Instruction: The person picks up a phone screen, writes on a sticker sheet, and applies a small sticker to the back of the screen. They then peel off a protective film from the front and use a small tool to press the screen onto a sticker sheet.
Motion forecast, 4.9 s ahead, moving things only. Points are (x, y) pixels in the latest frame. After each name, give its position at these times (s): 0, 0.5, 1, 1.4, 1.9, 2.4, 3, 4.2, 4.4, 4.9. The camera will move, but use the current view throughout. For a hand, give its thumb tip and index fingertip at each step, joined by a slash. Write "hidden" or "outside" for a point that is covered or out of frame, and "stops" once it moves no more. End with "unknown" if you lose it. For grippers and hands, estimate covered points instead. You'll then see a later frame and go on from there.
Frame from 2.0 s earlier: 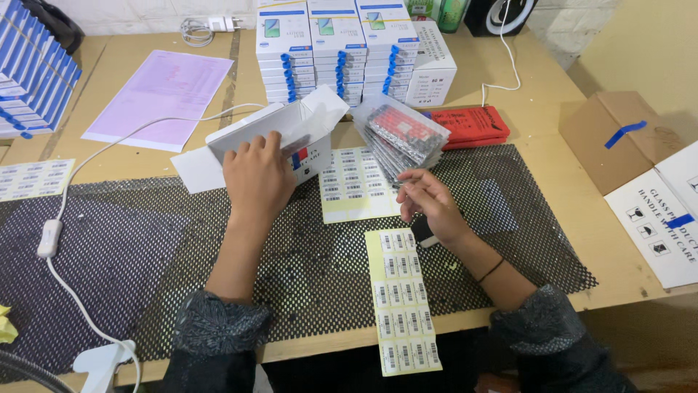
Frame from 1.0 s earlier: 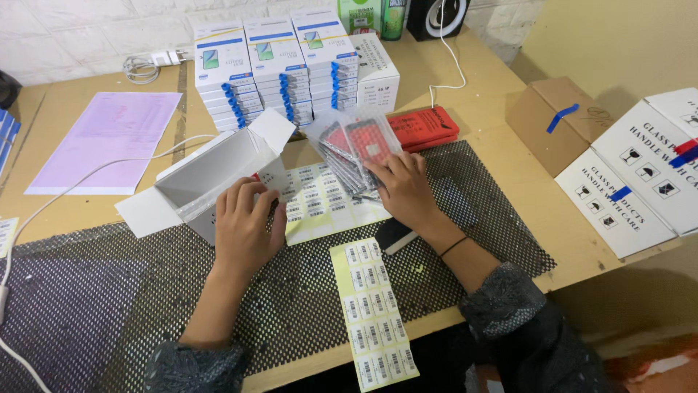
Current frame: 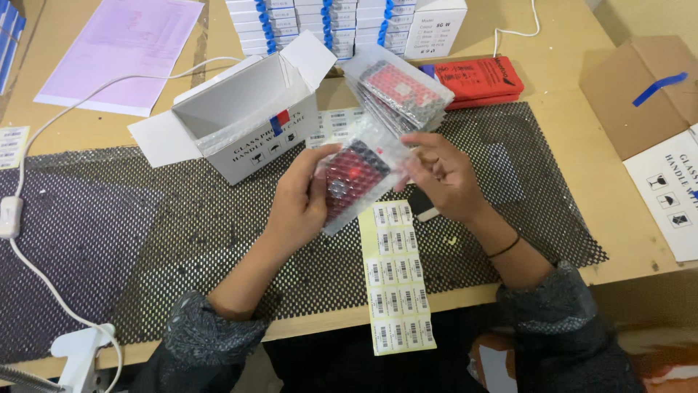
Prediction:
phone screen with red backing: (351, 178) (363, 179) (385, 163) (453, 130) (393, 194) (354, 154) (383, 153) (387, 147) (384, 151) (380, 159)
clear bubble wrap sleeve: (356, 175) (356, 179) (359, 173) (354, 170) (311, 184) stops
left hand: (320, 171)/(340, 147) (353, 201)/(361, 152) (343, 208)/(358, 146) (345, 210)/(348, 144) (374, 199)/(397, 189) (336, 178)/(349, 155) (368, 232)/(381, 188) (366, 212)/(381, 194) (368, 215)/(377, 198) (372, 218)/(369, 200)
right hand: (409, 168)/(403, 138) (404, 162)/(392, 155) (420, 152)/(413, 151) (506, 98)/(481, 104) (410, 150)/(404, 169) (381, 194)/(366, 193) (402, 202)/(394, 199) (399, 202)/(387, 197) (395, 204)/(382, 197) (389, 211)/(382, 211)

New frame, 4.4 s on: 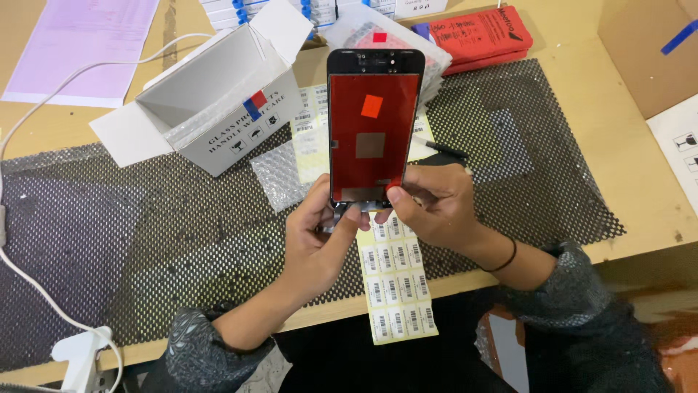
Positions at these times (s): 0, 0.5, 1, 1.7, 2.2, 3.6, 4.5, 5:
phone screen with red backing: (371, 131) (367, 141) (373, 166) (376, 131) (376, 133) (404, 113) (421, 130) (432, 123)
left hand: (357, 206)/(366, 185) (361, 209)/(357, 189) (369, 214)/(356, 189) (358, 210)/(361, 188) (345, 204)/(360, 185) (365, 210)/(355, 168) (337, 264)/(351, 206) (372, 220)/(363, 212)
right hand: (386, 192)/(371, 184) (381, 198)/(374, 199) (388, 208)/(384, 207) (389, 197)/(372, 189) (384, 195)/(374, 191) (411, 181)/(396, 183) (411, 193)/(410, 196) (411, 187)/(417, 132)

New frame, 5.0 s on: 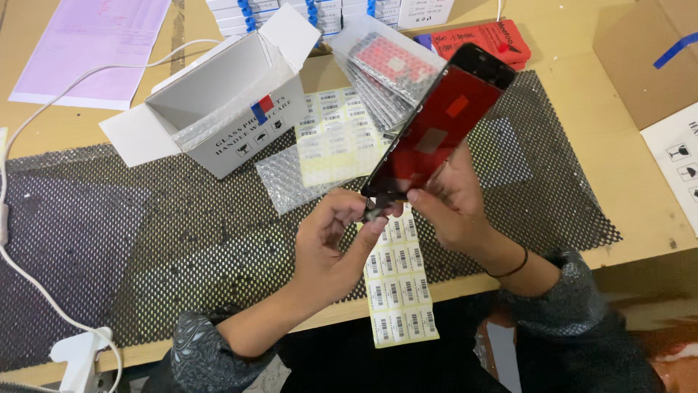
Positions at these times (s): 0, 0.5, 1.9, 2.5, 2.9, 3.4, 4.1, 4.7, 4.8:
left hand: (376, 223)/(368, 214) (378, 223)/(372, 219) (381, 216)/(365, 209) (380, 217)/(347, 193) (380, 216)/(346, 192) (380, 213)/(346, 200) (374, 214)/(343, 198) (364, 215)/(371, 194) (380, 213)/(379, 197)
right hand: (414, 191)/(422, 138) (385, 230)/(420, 126) (392, 183)/(428, 123) (392, 181)/(427, 123) (392, 181)/(425, 123) (393, 178)/(428, 121) (395, 173)/(433, 112) (392, 178)/(435, 112) (389, 186)/(425, 122)

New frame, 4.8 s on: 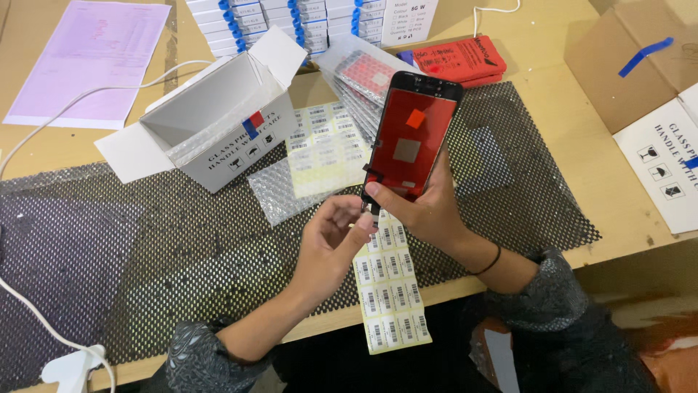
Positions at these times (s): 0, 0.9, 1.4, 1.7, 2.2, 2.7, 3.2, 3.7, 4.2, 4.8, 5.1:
phone screen with red backing: (411, 141) (398, 158) (393, 161) (385, 160) (377, 162) (384, 163) (403, 187) (397, 176) (402, 170) (392, 134) (382, 129)
left hand: (368, 219)/(367, 204) (373, 225)/(372, 215) (374, 222)/(369, 213) (369, 221)/(361, 210) (371, 220)/(353, 208) (381, 229)/(354, 216) (381, 305)/(343, 280) (367, 301)/(332, 268) (374, 294)/(337, 255) (368, 207)/(359, 193) (363, 201)/(355, 190)
right hand: (376, 193)/(408, 132) (373, 208)/(384, 162) (366, 210)/(377, 167) (368, 196)/(367, 166) (365, 192)/(360, 170) (369, 198)/(368, 175) (369, 253)/(381, 241) (353, 255)/(374, 241) (356, 246)/(375, 229) (377, 185)/(380, 126) (368, 206)/(376, 122)

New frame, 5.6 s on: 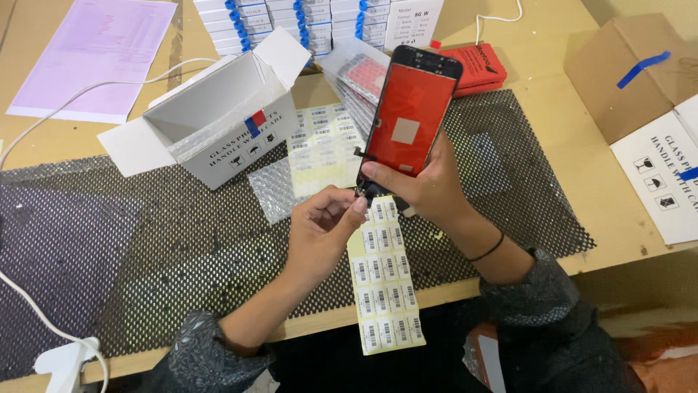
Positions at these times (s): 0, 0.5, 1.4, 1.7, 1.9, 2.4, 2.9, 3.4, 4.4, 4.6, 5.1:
phone screen with red backing: (408, 122) (408, 123) (401, 122) (403, 121) (401, 126) (388, 153) (378, 154) (387, 145) (377, 154) (372, 151) (373, 149)
left hand: (369, 205)/(367, 201) (363, 204)/(346, 189) (361, 205)/(333, 187) (357, 206)/(328, 202) (360, 209)/(331, 194) (373, 223)/(357, 193) (375, 226)/(350, 197) (392, 235)/(362, 174) (355, 207)/(343, 192) stops
right hand: (368, 173)/(392, 124) (367, 171)/(387, 134) (363, 167)/(384, 127) (365, 168)/(385, 128) (362, 173)/(384, 131) (364, 202)/(375, 152) (372, 182)/(369, 149) (386, 172)/(379, 143) (372, 208)/(361, 148) (368, 219)/(361, 156) (377, 191)/(360, 144)

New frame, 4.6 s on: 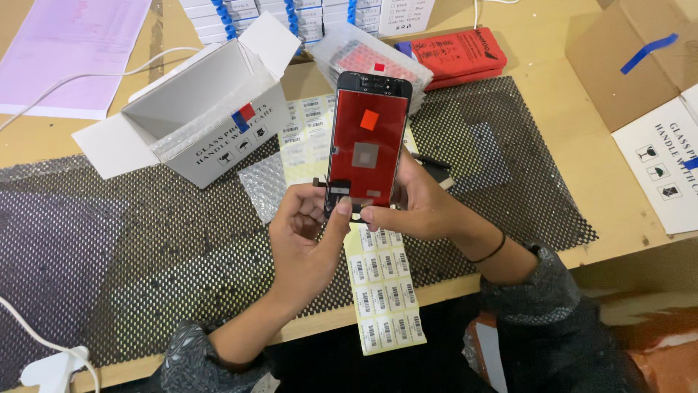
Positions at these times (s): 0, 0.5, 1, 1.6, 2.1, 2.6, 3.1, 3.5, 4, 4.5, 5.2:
phone screen with red backing: (366, 146) (368, 145) (379, 138) (396, 143) (412, 139) (399, 141) (408, 129) (431, 119) (432, 121) (422, 117) (392, 120)
left hand: (346, 204)/(332, 190) (349, 202)/(335, 189) (369, 242)/(339, 178) (365, 226)/(326, 173) (380, 240)/(375, 239) (373, 240)/(374, 238) (366, 235)/(343, 201) (351, 222)/(335, 210) (348, 219)/(330, 205) (350, 220)/(331, 203) (345, 211)/(344, 204)
right hand: (363, 219)/(354, 152) (372, 190)/(353, 140) (368, 219)/(365, 136) (378, 198)/(380, 134) (395, 199)/(400, 132) (372, 224)/(382, 141) (371, 202)/(417, 113) (376, 188)/(458, 99) (378, 186)/(471, 104) (373, 184)/(455, 97) (358, 202)/(404, 97)

